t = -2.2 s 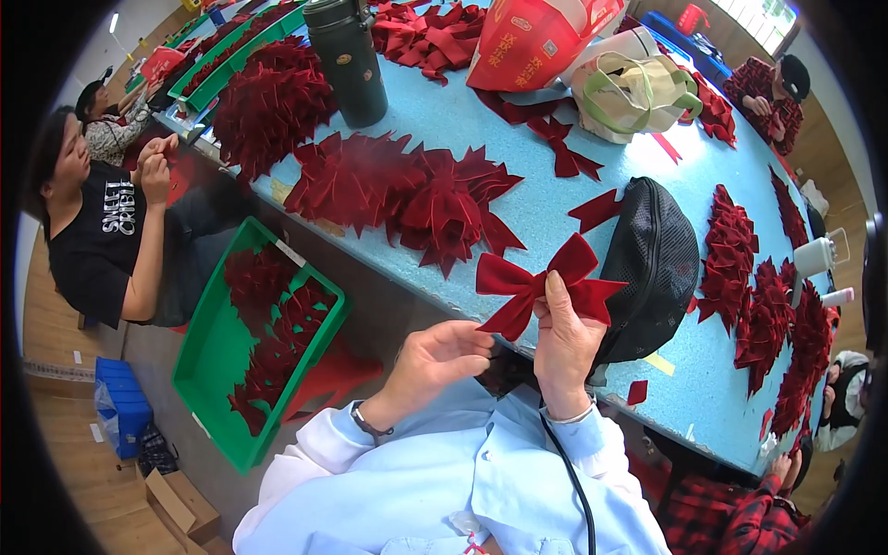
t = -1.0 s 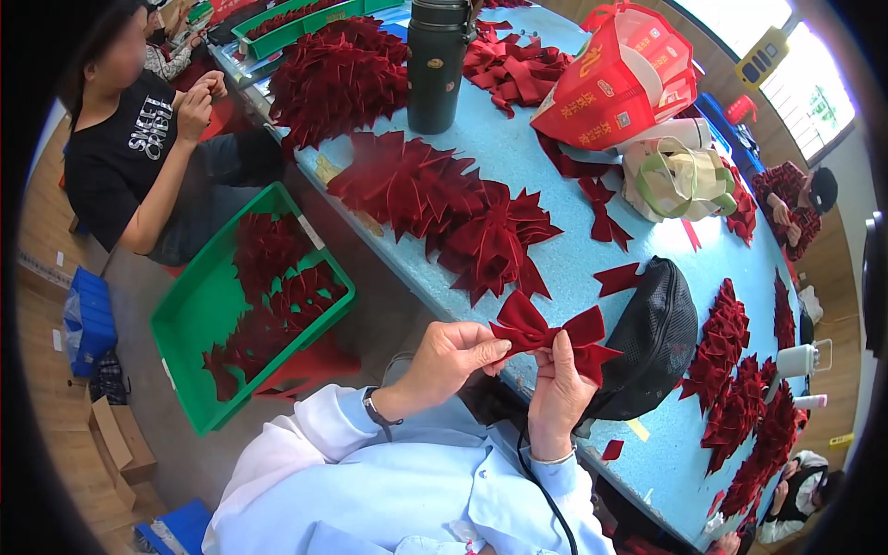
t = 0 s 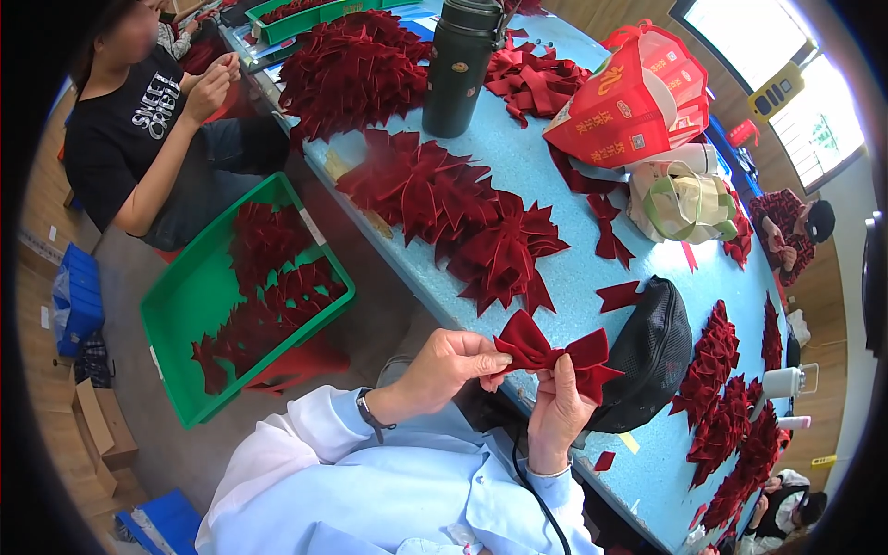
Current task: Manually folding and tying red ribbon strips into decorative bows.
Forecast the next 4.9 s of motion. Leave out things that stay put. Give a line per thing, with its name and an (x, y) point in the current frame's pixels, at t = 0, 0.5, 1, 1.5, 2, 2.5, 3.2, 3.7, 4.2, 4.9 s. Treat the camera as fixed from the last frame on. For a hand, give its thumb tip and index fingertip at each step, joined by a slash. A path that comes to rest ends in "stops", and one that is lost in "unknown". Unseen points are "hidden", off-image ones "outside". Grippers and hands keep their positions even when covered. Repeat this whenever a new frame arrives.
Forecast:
red velvet ribbon bow: (552, 359) (558, 354) (549, 353) (548, 357) (541, 354) (547, 356) (531, 369) (519, 377) (514, 372) (541, 356)
left hand: (506, 358)/(504, 370) (489, 359)/(486, 370) (520, 366)/(517, 335) (522, 383)/(528, 363) (516, 382)/(526, 362) (516, 379)/(526, 360) (494, 333)/(500, 304) (529, 342)/(533, 332) (530, 339)/(533, 314) (477, 393)/(476, 390)
right hand: (570, 360)/(574, 352) (578, 354)/(581, 346) (566, 354)/(571, 347) (561, 354)/(561, 351) (554, 346)/(551, 350) (551, 354)/(554, 348) (535, 364)/(537, 351) (513, 382)/(514, 367) (511, 372)/(511, 357) (553, 349)/(552, 344)

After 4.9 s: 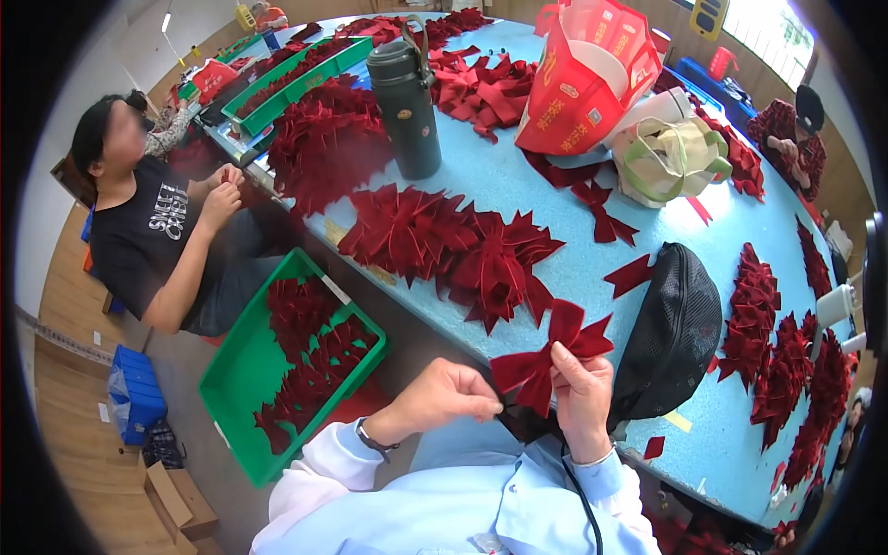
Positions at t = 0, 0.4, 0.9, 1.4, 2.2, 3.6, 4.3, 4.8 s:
red velvet ribbon bow: (552, 357) (509, 325) (482, 314) (397, 260) (416, 221) stops
red velvet ribbon bow: hidden hidden hidden hidden hidden (727, 400) (557, 378) (566, 384)
left hand: (495, 405)/(497, 402) (480, 334)/(486, 308) (477, 322)/(486, 309) (399, 259)/(383, 273) (406, 207)/(393, 208) (628, 430)/(642, 407) (562, 394)/(566, 370) (569, 411)/(578, 374)
right hand: (560, 347)/(558, 343) (528, 316)/(518, 322) (493, 295)/(486, 292) (548, 294)/(538, 293) (584, 391)/(575, 394) (719, 409)/(724, 400) (572, 419)/(573, 405) (574, 399)/(574, 387)

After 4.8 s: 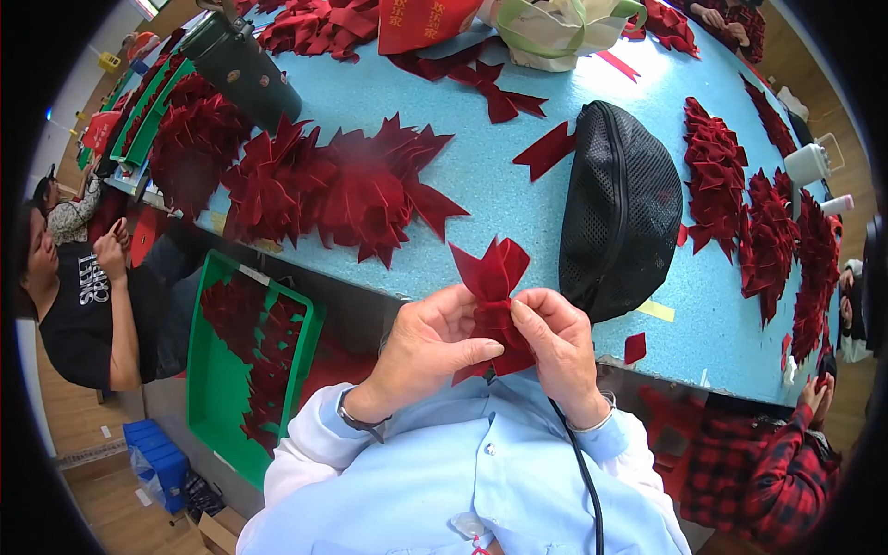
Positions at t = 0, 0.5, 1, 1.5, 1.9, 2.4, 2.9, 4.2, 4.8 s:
red velvet ribbon bow: (493, 305) (489, 313) (481, 291) (483, 307) (482, 311) (487, 312) (486, 317) (463, 316) (468, 321)
left hand: (502, 342)/(504, 290) (483, 331)/(488, 290) (451, 288)/(458, 272) (430, 289)/(448, 277) (435, 285)/(449, 292) (442, 298)/(453, 292) (440, 311)/(459, 290) (426, 300)/(439, 289) (448, 289)/(456, 287)
right hand: (510, 322)/(508, 304) (497, 337)/(495, 305) (510, 331)/(525, 284) (527, 331)/(528, 302) (535, 331)/(533, 300) (532, 306)/(531, 289) (525, 296)/(527, 282) (514, 285)/(509, 277) (497, 297)/(501, 293)

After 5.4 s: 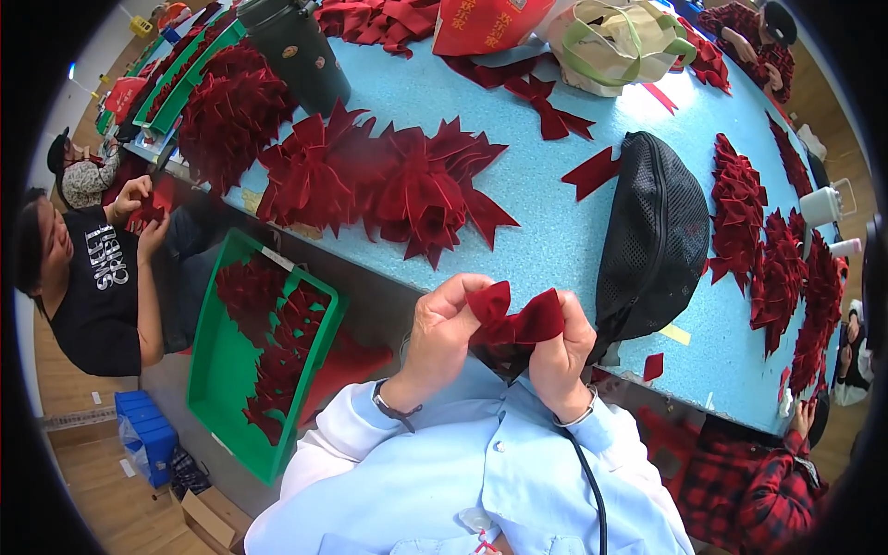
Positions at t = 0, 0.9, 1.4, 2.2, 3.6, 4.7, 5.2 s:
red velvet ribbon bow: (508, 327) (498, 339) (489, 345) (486, 347) (492, 347) (489, 354) (485, 355)
left hand: (489, 299)/(494, 296) (477, 295)/(484, 313) (455, 295)/(464, 327) (447, 302)/(458, 332) (479, 308)/(480, 328) (455, 322)/(445, 344) (447, 324)/(427, 359)
right hand: (543, 302)/(533, 304) (531, 317)/(534, 324) (532, 321)/(530, 336) (526, 324)/(518, 335) (523, 326)/(520, 324) (522, 333)/(519, 341) (518, 334)/(512, 340)

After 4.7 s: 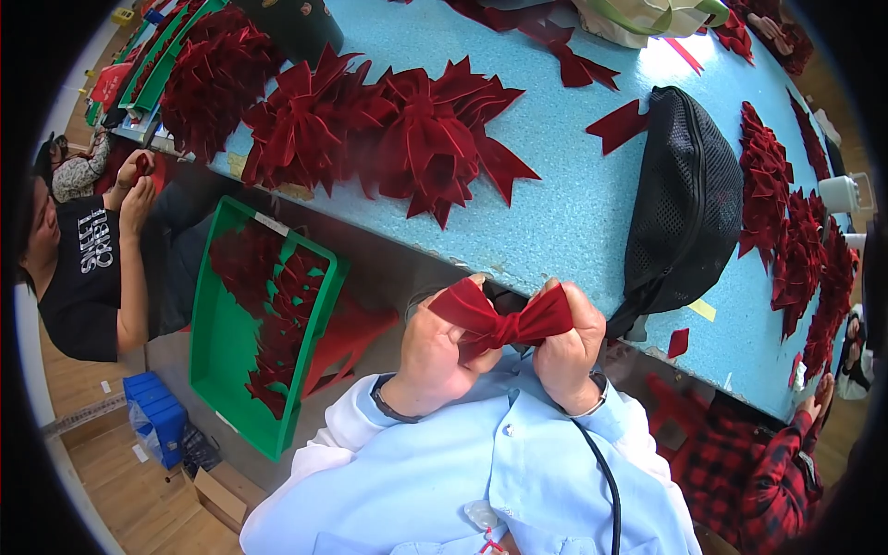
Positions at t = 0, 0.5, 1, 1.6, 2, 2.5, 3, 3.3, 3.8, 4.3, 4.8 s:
red velvet ribbon bow: (505, 327) (500, 329) (512, 308) (531, 301) (521, 307) (508, 304) (525, 320) (533, 313) (539, 310) (533, 288) (527, 313)
left hand: (467, 291)/(454, 316) (457, 292)/(435, 333) (469, 278)/(477, 288) (465, 330)/(470, 269) (516, 319)/(512, 300) (504, 305)/(500, 291) (514, 314)/(503, 266) (522, 322)/(506, 260) (532, 310)/(511, 255) (532, 309)/(537, 281) (529, 334)/(540, 322)
right hand: (543, 303)/(539, 313) (538, 304)/(532, 311) (549, 277)/(536, 281) (568, 275)/(558, 289) (552, 293)/(559, 282) (553, 346)/(572, 286) (557, 323)/(549, 317) (561, 317)/(552, 300) (545, 329)/(547, 308) (552, 314)/(553, 293) (541, 314)/(550, 315)

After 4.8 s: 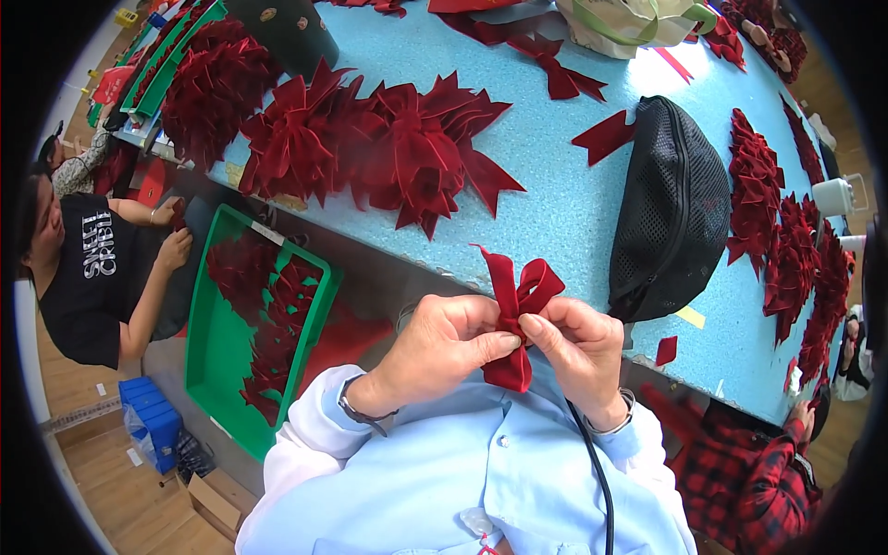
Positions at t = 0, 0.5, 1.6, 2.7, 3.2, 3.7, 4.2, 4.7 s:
red velvet ribbon bow: (511, 322) (516, 326) (508, 320) (503, 324) (550, 300) (505, 308) (524, 306) (509, 307)
left hand: (513, 342)/(524, 331) (512, 346)/(521, 329) (504, 338)/(513, 324) (498, 333)/(504, 327) (554, 338)/(543, 339) (518, 312)/(519, 310) (525, 308)/(532, 307) (509, 302)/(516, 310)
right hand: (525, 323)/(535, 324) (533, 327)/(537, 329) (533, 332)/(541, 323) (526, 329)/(531, 319) (550, 333)/(560, 323) (569, 308)/(574, 298) (552, 318)/(550, 297) (542, 322)/(535, 306)

